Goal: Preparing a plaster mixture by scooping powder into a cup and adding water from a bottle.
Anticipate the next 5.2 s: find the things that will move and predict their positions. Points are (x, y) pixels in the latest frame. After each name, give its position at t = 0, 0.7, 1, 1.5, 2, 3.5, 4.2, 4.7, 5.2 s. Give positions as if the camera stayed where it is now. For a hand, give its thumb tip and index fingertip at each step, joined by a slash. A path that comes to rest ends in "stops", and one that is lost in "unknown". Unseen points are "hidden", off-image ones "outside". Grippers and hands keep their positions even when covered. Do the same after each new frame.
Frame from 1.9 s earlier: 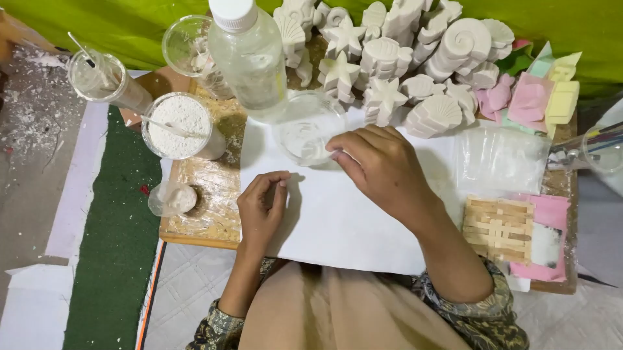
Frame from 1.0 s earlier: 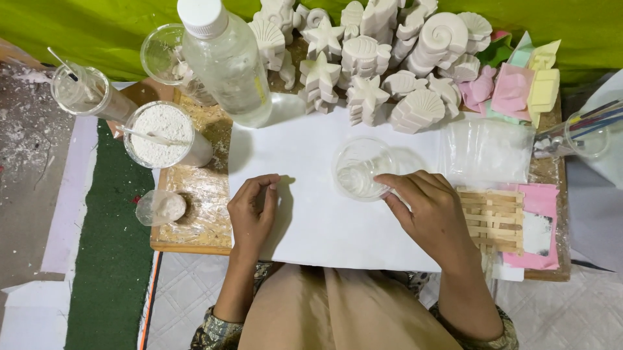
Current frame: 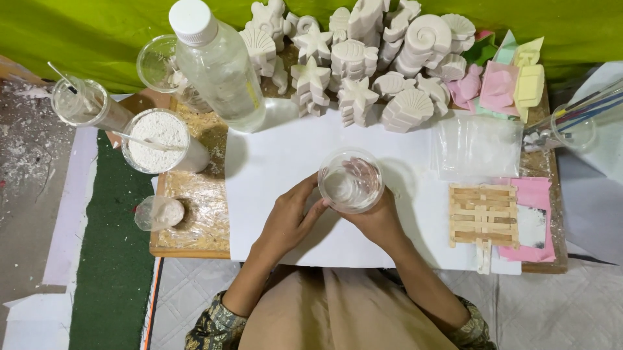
cup of white plaster powder: (162, 143) (162, 143) (157, 143) (155, 142) (183, 148) (242, 169) stops
plastic cup with wooden sticks: (170, 70) (170, 70) (170, 70) (170, 70) (170, 70) (170, 70) (170, 71) (160, 81) (164, 135)
left hand: (331, 201)/(324, 170) (197, 165)/(128, 194) (192, 142)/(90, 166) (192, 128)/(80, 164) (226, 142)/(103, 164) (147, 142)/(92, 113) (189, 101)/(135, 22) (184, 105)/(119, 33) (191, 157)/(114, 93)
right hand: (330, 208)/(351, 166) (345, 219)/(411, 150) (349, 222)/(412, 151) (354, 218)/(414, 152) (370, 216)/(432, 145) (401, 203)/(434, 137) (425, 192)/(443, 149) (429, 185)/(446, 146) (429, 184)/(444, 144)

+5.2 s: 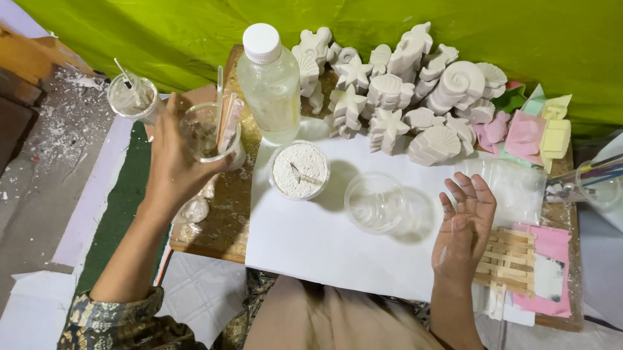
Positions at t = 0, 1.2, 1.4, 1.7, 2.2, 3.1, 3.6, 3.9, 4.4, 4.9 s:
cup of white plaster powder: (299, 171) (299, 171) (299, 171) (299, 171) (296, 174) (301, 158) (306, 156) stops
clear plastic spoon: (307, 177) (307, 177) (305, 176) (302, 175) (315, 172) (344, 156) (345, 150) (344, 150) stops
left hand: (234, 158)/(181, 92) (302, 246)/(269, 231) (327, 244)/(297, 226) (313, 203)/(257, 176) (320, 196)/(279, 149) (324, 180)/(280, 134) (327, 181)/(286, 133) stops
right hand: (458, 215)/(475, 180) (292, 194)/(290, 147) (286, 172)/(296, 176) (303, 169)/(310, 179) (337, 194)/(326, 193) (389, 159)/(379, 153) (386, 153)/(376, 148) (380, 153)/(372, 150) stops

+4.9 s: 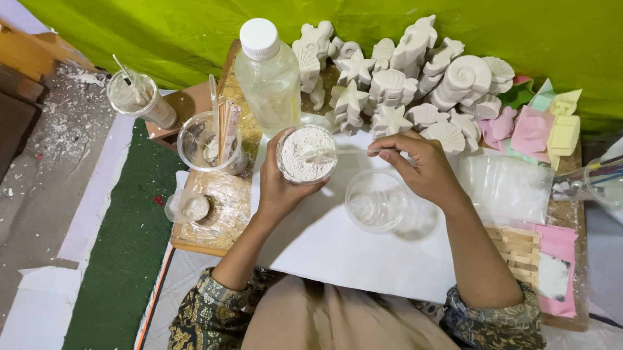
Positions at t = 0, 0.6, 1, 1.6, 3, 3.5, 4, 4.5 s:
clear plastic spoon: (346, 152) (361, 136) (358, 139) (349, 144) (345, 136) (339, 137) (340, 138) (350, 138)
right hand: (380, 150)/(369, 148) (389, 147)/(379, 137) (393, 152)/(374, 138) (377, 147)/(359, 134) (364, 124)/(350, 129) (363, 124)/(353, 128) (368, 118)/(355, 126) (397, 114)/(381, 123)

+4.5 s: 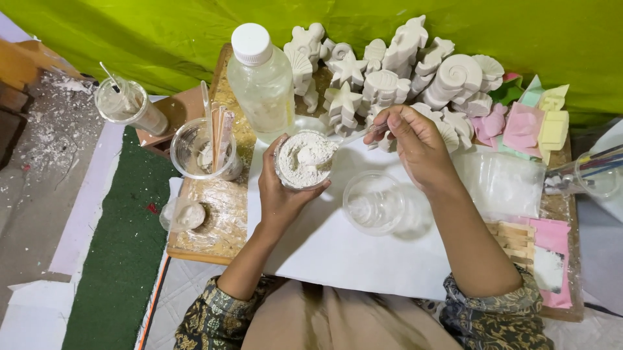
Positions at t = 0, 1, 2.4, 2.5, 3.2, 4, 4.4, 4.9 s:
clear plastic spoon: (346, 141) (394, 202) (344, 148) (344, 150) (341, 153) (344, 149) (340, 149) (381, 179)
left hand: (328, 186)/(280, 138) (317, 201)/(259, 169) (320, 189)/(278, 142) stops
right hand: (392, 116)/(375, 125) (434, 210)/(417, 217) (377, 153)/(359, 151) (376, 158)/(360, 154) (369, 145)/(352, 145) (389, 139)/(369, 140) (389, 138)/(368, 139) (449, 173)/(423, 174)

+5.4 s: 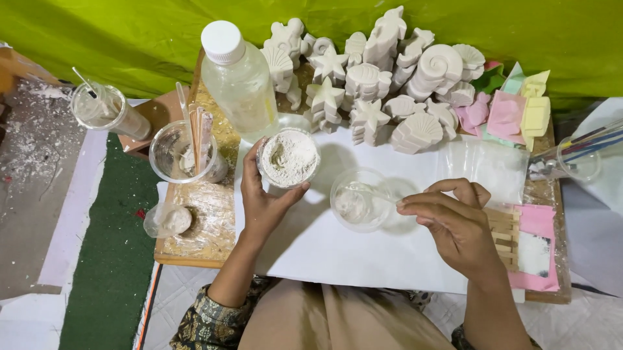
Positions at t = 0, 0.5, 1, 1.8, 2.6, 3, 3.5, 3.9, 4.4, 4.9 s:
clear plastic spoon: (378, 193) (404, 189) (339, 147) (296, 156) (320, 148) (323, 152) (327, 148) (325, 151) (339, 152) (394, 193)
right hand: (420, 211)/(400, 210) (466, 182)/(442, 184) (375, 145)/(359, 144) (312, 171)/(306, 172) (354, 139)/(337, 142) (354, 139)/(337, 144) (365, 134)/(346, 137) (367, 136)/(347, 138) (392, 139)/(370, 140) (455, 191)/(434, 188)

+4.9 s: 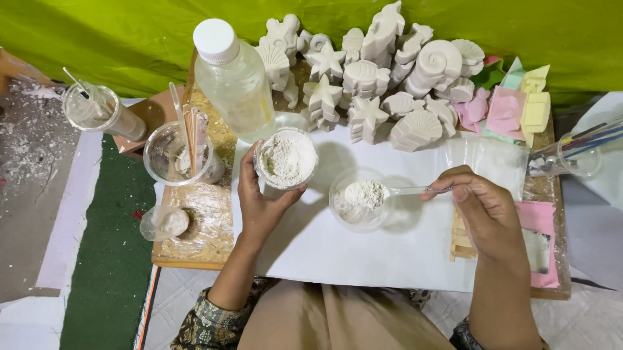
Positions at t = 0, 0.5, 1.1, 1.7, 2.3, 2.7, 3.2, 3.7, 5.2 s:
clear plastic spoon: (394, 192) (379, 199) (358, 163) (312, 151) (322, 152) (319, 160) (315, 163) (324, 149) (325, 155)
left hand: (302, 187)/(259, 145) (301, 186)/(260, 145) (301, 186)/(261, 145) (300, 185)/(260, 144) (302, 182)/(260, 142) (307, 176)/(261, 137) (311, 173)/(263, 133) (310, 177)/(262, 136) (305, 184)/(258, 143)
right hand: (456, 189)/(434, 187) (419, 211)/(399, 209) (416, 163)/(395, 161) (349, 163)/(332, 157) (355, 164)/(341, 159) (350, 165)/(337, 161) (344, 162)/(329, 159) (359, 141)/(341, 141) (368, 133)/(350, 140)

